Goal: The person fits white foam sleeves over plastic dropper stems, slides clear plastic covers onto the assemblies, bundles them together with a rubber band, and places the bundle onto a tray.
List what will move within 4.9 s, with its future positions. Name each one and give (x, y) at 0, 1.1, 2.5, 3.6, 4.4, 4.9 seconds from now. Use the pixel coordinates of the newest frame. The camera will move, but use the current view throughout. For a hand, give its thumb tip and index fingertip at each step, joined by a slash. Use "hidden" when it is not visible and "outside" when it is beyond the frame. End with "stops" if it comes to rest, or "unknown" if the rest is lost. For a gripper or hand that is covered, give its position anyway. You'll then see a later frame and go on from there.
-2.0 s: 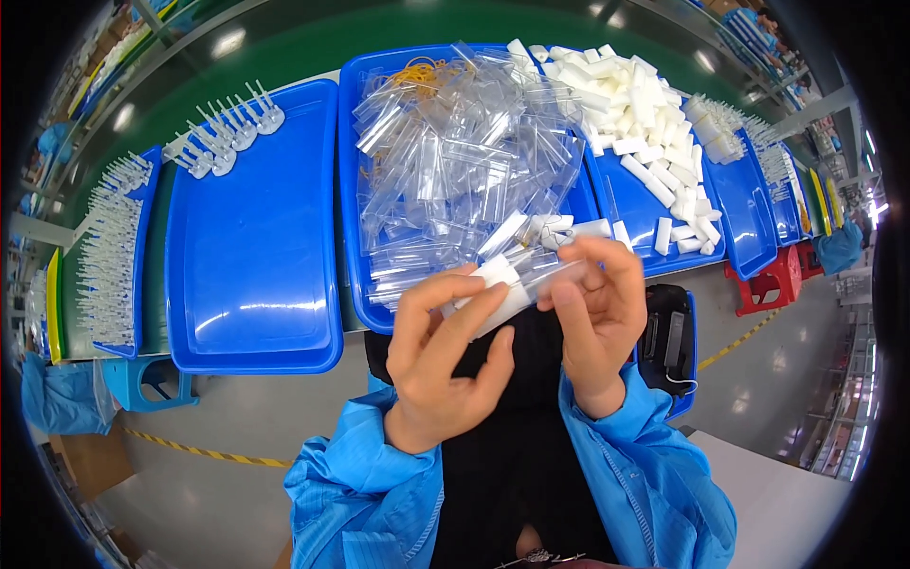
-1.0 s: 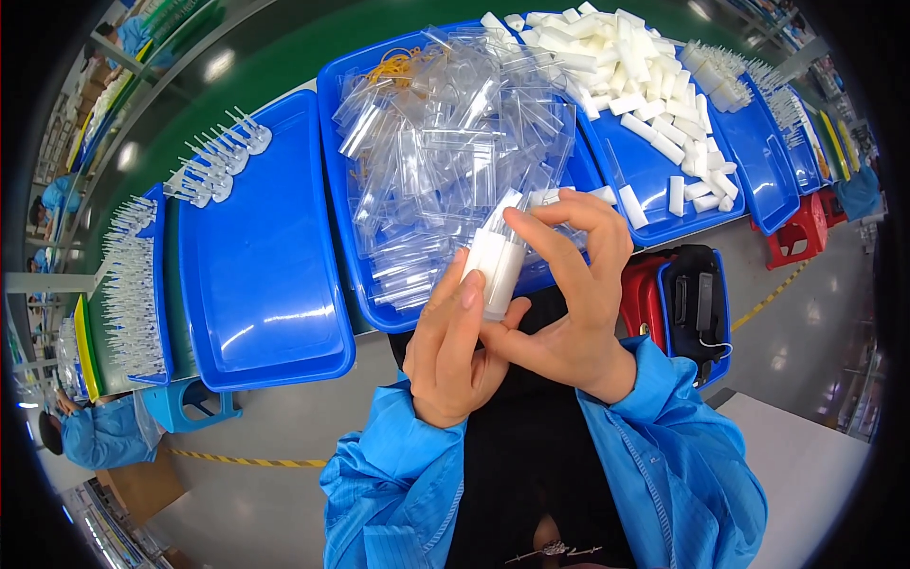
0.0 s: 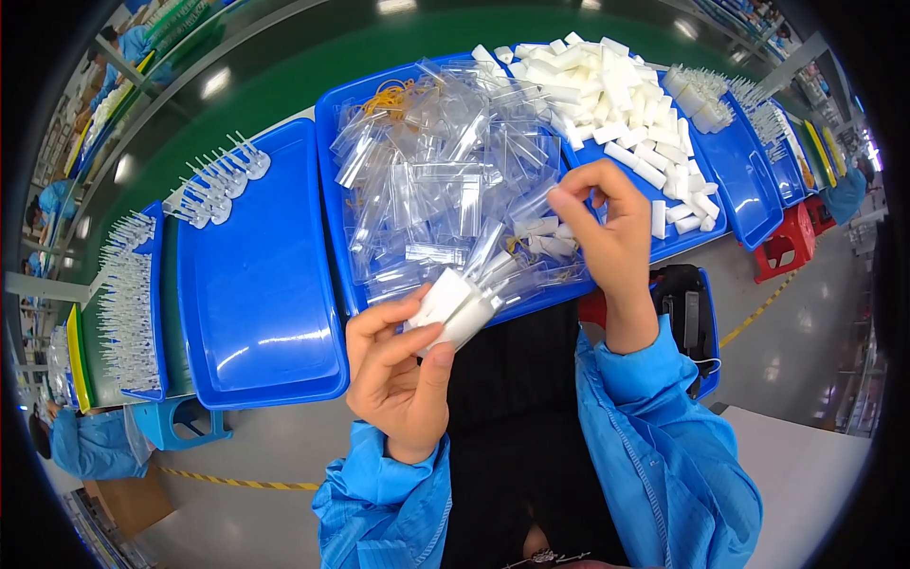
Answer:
bunch of dropper stems with white foam sleeves: (456, 307) (466, 307) (467, 313) (474, 312) (477, 310) (493, 304)
clear plastic tube cover: (536, 205) (550, 258) (545, 294) (535, 299) (522, 303) (518, 274)
left hand: (454, 345)/(433, 324) (476, 340)/(452, 331) (485, 338)/(469, 307) (491, 341)/(485, 315) (487, 342)/(484, 314) (497, 331)/(488, 298)
right hand: (553, 199)/(565, 197) (564, 282)/(546, 253) (581, 300)/(579, 258) (569, 310)/(573, 274) (556, 300)/(553, 264) (492, 344)/(544, 216)

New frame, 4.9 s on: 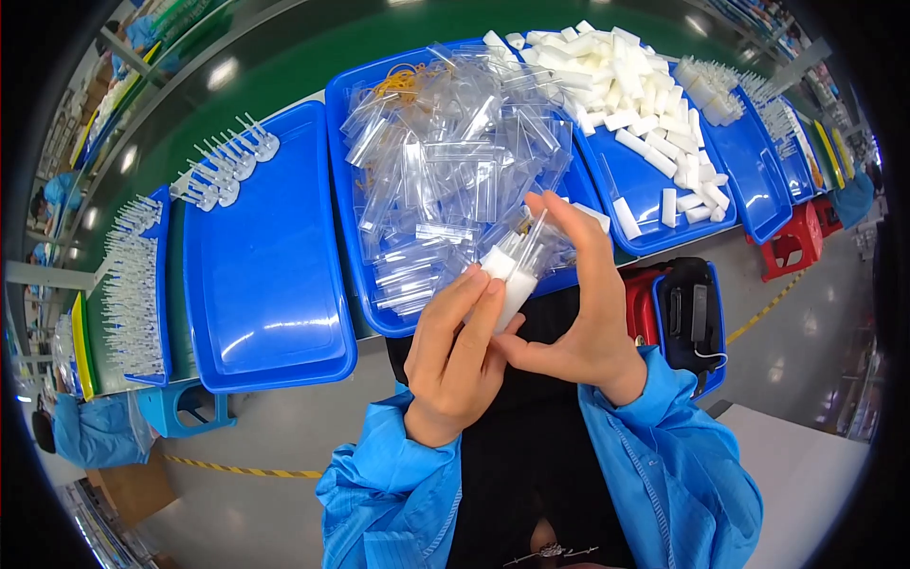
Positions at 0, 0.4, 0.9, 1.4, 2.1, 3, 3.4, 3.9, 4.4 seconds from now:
bunch of dropper stems with white foam sleeves: (505, 284) (512, 289) (477, 280) (487, 291) (478, 292) (491, 302) (476, 305) (490, 307) (490, 304)
clear plastic tube cover: (530, 255) (523, 278) hidden hidden hidden hidden hidden hidden hidden
clear plastic tube cover: hidden hidden hidden (549, 162) (603, 176) (557, 313) (549, 318) (580, 278) (559, 285)
left hand: (507, 314)/(499, 278) (532, 324)/(497, 288) (487, 317)/(459, 289) (485, 327)/(468, 318) (491, 328)/(474, 328) (502, 326)/(496, 297) (497, 318)/(479, 291) (502, 326)/(488, 292) (507, 324)/(496, 283)
right hand: (503, 326)/(558, 195) (503, 333)/(530, 226) (579, 179)/(594, 138) (550, 149)/(565, 136) (602, 185)/(618, 144) (548, 357)/(522, 283) (543, 355)/(516, 298) (616, 265)/(598, 229) (590, 278)/(579, 248)

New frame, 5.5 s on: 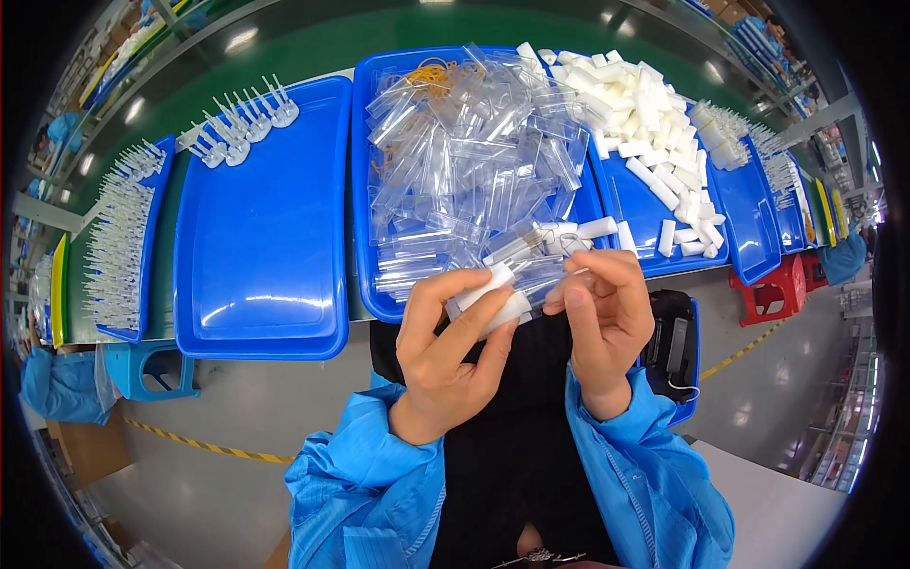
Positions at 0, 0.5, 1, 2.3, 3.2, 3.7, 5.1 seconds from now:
bunch of dropper stems with white foam sleeves: (492, 297) (520, 301) (529, 302) (494, 300) (437, 294) (463, 288) (497, 296)
clear plastic tube cover: (546, 287) (551, 268) (534, 301) hidden hidden hidden hidden
clear plastic tube cover: hidden hidden hidden (585, 135) hidden hidden (588, 313)
left hand: (506, 323)/(505, 289) (524, 332)/(520, 285) (544, 341)/(517, 293) (499, 329)/(482, 316) (441, 321)/(419, 301) (472, 320)/(441, 298) (505, 321)/(493, 291)
right hand: (567, 289)/(577, 258) (502, 338)/(578, 222) (510, 341)/(554, 258) (584, 153)/(595, 133) (546, 57)/(542, 52) (623, 118)/(616, 98) (562, 332)/(552, 272)

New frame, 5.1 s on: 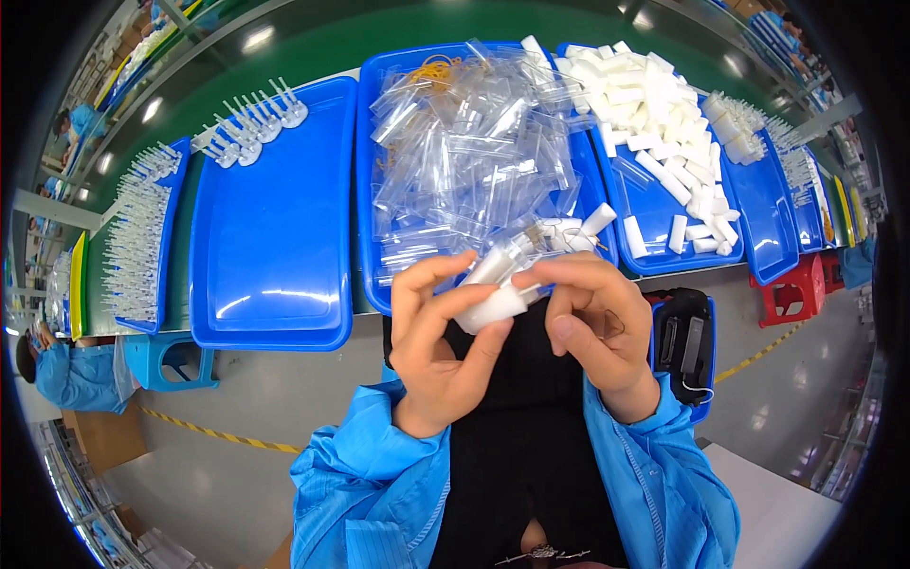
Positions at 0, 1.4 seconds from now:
clear plastic tube cover: (583, 310) (596, 290)
right hand: (556, 328)/(547, 267) (601, 302)/(627, 261)

